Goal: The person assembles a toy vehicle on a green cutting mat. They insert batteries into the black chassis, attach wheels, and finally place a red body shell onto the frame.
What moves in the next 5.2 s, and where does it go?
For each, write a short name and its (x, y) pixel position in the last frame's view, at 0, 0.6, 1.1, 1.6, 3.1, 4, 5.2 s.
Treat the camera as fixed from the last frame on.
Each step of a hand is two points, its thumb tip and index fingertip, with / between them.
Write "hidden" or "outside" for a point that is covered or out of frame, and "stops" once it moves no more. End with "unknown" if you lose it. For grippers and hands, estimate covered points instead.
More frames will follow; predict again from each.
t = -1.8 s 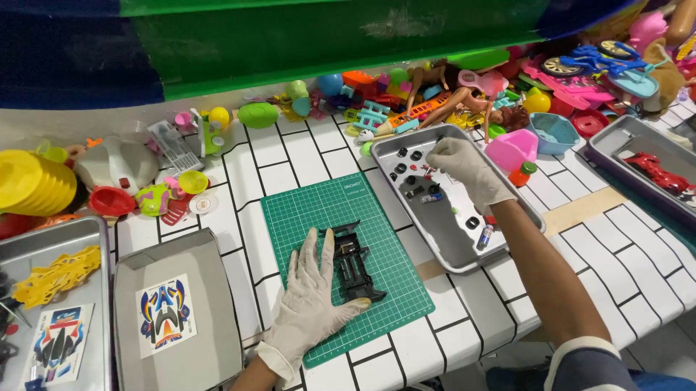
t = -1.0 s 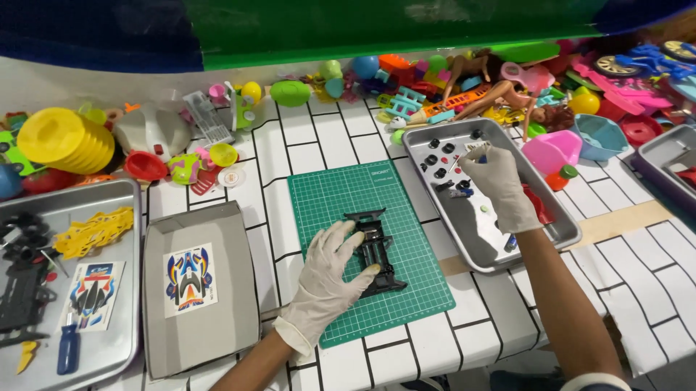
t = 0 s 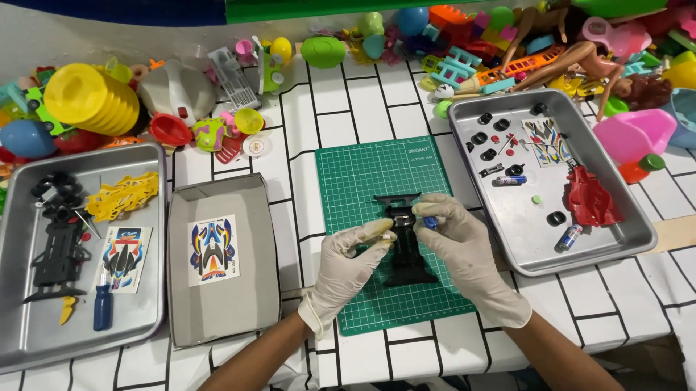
small blue and silver motor: (430, 223) (404, 230) (406, 234) (411, 236) (408, 252) (397, 249) (401, 217)
left hand: (396, 241)/(392, 223) (406, 253)/(402, 240) (404, 253)/(397, 227) (404, 263)/(399, 247) (406, 276)/(403, 249) (393, 246)/(396, 235) (419, 286)/(385, 203)
right hand: (418, 229)/(420, 209) (406, 232)/(409, 212) (406, 235)/(411, 214) (416, 240)/(416, 224) (413, 253)/(413, 237) (405, 252)/(395, 243) (410, 228)/(403, 221)

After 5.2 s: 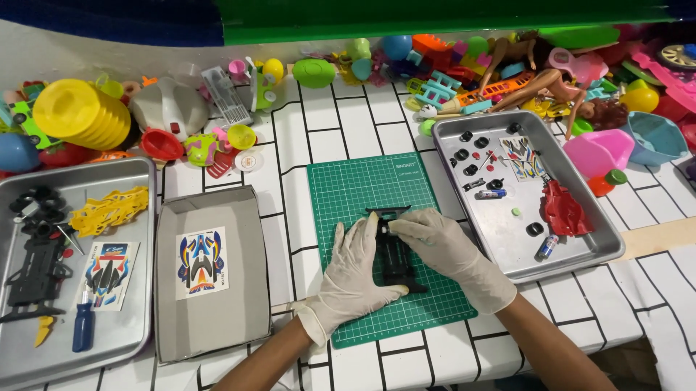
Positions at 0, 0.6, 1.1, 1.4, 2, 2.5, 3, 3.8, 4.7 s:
left hand: (410, 294)/(376, 214) (408, 292)/(376, 212) (411, 286)/(376, 209) (409, 282)/(368, 209) (412, 282)/(368, 209) (411, 282)/(367, 209) (405, 271)/(389, 232) (404, 268)/(399, 275) (399, 275)/(401, 270)
right hand: (400, 239)/(393, 231) (392, 248)/(389, 234) (510, 200)/(498, 182) (518, 200)/(497, 197) (505, 178)/(488, 172) (507, 159)/(496, 157) (449, 229)/(442, 216) (419, 265)/(404, 253) (414, 285)/(405, 260)

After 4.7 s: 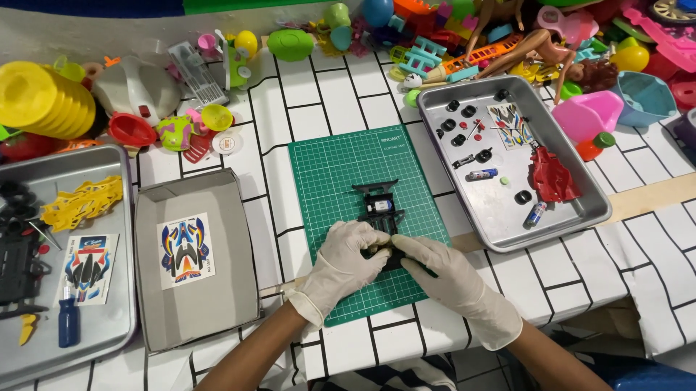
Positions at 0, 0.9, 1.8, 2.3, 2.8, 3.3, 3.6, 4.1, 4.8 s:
blue and silver AA battery: (482, 174) (480, 172) (390, 230) stops
left hand: (387, 252)/(389, 246) (403, 277)/(384, 236) (401, 270)/(365, 203) (398, 272)/(366, 202) (399, 273)/(366, 202) (399, 275)/(366, 202) (401, 273)/(366, 203) stops
right hand: (403, 260)/(393, 236) (483, 181)/(478, 169) (385, 225)/(389, 209) (390, 228)/(385, 211) (389, 228)/(385, 209) (387, 235)/(396, 200) (384, 233)/(397, 203) (394, 234)/(400, 209) (393, 233)/(401, 218)

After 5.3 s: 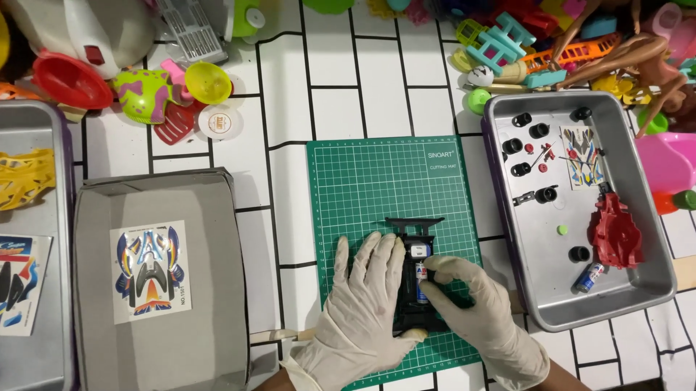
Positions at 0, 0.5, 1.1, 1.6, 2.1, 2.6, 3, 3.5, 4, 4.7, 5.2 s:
black toy car chassis: (415, 276) (420, 279) (419, 283) (411, 286) (413, 286) (397, 296) (417, 311) (400, 321) stops
small blue and silver motor: (419, 251) (419, 251) (419, 251) (419, 251) (419, 251) (378, 297) (407, 322) (387, 334) (386, 334) (388, 332) (383, 327)
blue and silver AA battery: (421, 282) (428, 288) (428, 288) (428, 288) (428, 288) (397, 284) (413, 302) (398, 316) (399, 318) (402, 321) (402, 328)
blue and silver AA battery: (588, 278) (588, 278) (503, 276) (418, 274) (413, 278) (408, 295) (427, 305) (410, 321) stops
red car body shell: (617, 231) (617, 231) (609, 214) stops
black toy wheel: (579, 254) (579, 254) (560, 274) (549, 297) stops
left hand: (431, 337)/(399, 242) (439, 345)/(402, 245) (434, 344)/(402, 244) (422, 351)/(402, 255) (419, 352)/(402, 257) (389, 280)/(376, 244) (415, 296)/(399, 266) (409, 286)/(409, 277) (411, 289)/(412, 277) (408, 284)/(408, 273) (399, 281)/(406, 271)
right hand: (424, 283)/(440, 271) (526, 275)/(516, 261) (622, 276)/(612, 252) (421, 295)/(427, 292) (410, 299)/(415, 271) (442, 301)/(432, 269) (427, 298)/(449, 276) (413, 310)/(422, 290) (414, 308)/(420, 286) (411, 305)/(414, 288) (409, 309)/(412, 299)

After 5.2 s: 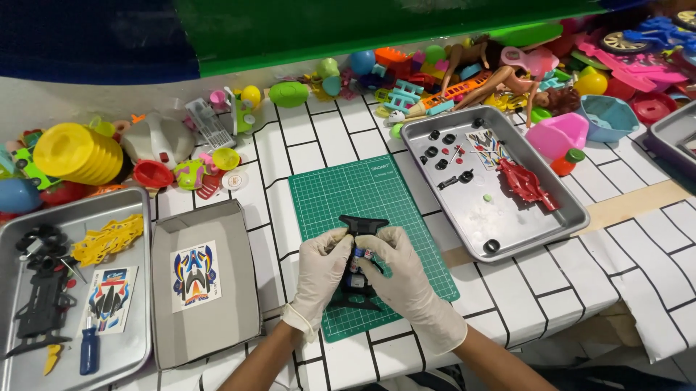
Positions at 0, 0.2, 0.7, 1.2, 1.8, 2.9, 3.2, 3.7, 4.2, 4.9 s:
black toy car chassis: (358, 263) (361, 264) (360, 265) (358, 267) (359, 267) (356, 265) (356, 265) (357, 265) (376, 262) (381, 261)
small blue and silver motor: (357, 281) (357, 281) (356, 279) (356, 281) (358, 280) (351, 279) (351, 279) (353, 278) (379, 281) (385, 279)
blue and silver AA battery: (355, 258) (358, 260) (363, 265) (362, 262) (374, 247) (175, 303) (119, 319) (119, 327) stops
blue and silver AA battery: (361, 253) (364, 255) hidden hidden (378, 256) (185, 303) (132, 316) (132, 328) stops
left hand: (353, 238)/(358, 232) (355, 237)/(357, 229) (355, 240)/(353, 234) (355, 241)/(354, 237) (352, 238)/(351, 239) (118, 316)/(113, 333) (125, 329)/(113, 343) (336, 255)/(327, 245) (379, 242)/(372, 231) (374, 240)/(373, 233)
right hand: (365, 256)/(356, 237) (363, 260)/(364, 246) (365, 250)/(369, 240) (370, 257)/(364, 243) (381, 253)/(386, 235) (398, 266)/(392, 250) (399, 266)/(392, 252) (379, 267)/(374, 245) (382, 250)/(380, 232) (477, 204)/(477, 195)

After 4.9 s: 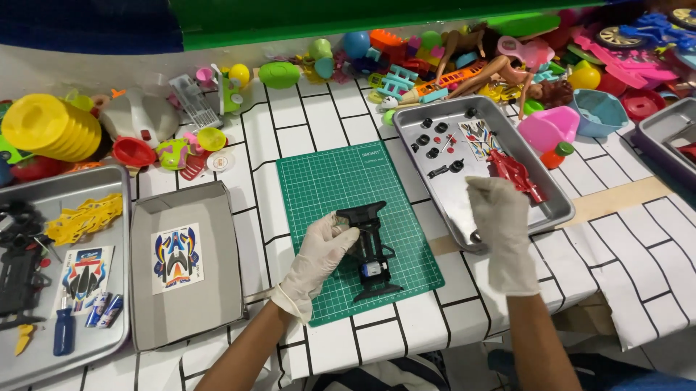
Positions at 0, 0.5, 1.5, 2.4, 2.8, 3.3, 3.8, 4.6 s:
left hand: (362, 228)/(361, 222) (357, 232)/(356, 225) (359, 230)/(352, 235) (360, 230)/(353, 236) (361, 235)/(360, 231) (362, 234)/(362, 230) (360, 233)/(359, 232) (356, 227)/(357, 226)
right hand: (467, 195)/(467, 186) (475, 195)/(472, 189) (475, 141)/(464, 138) (498, 137)/(492, 144) (412, 190)/(407, 181) (378, 225)/(374, 217) (396, 224)/(398, 212) (420, 238)/(413, 230)

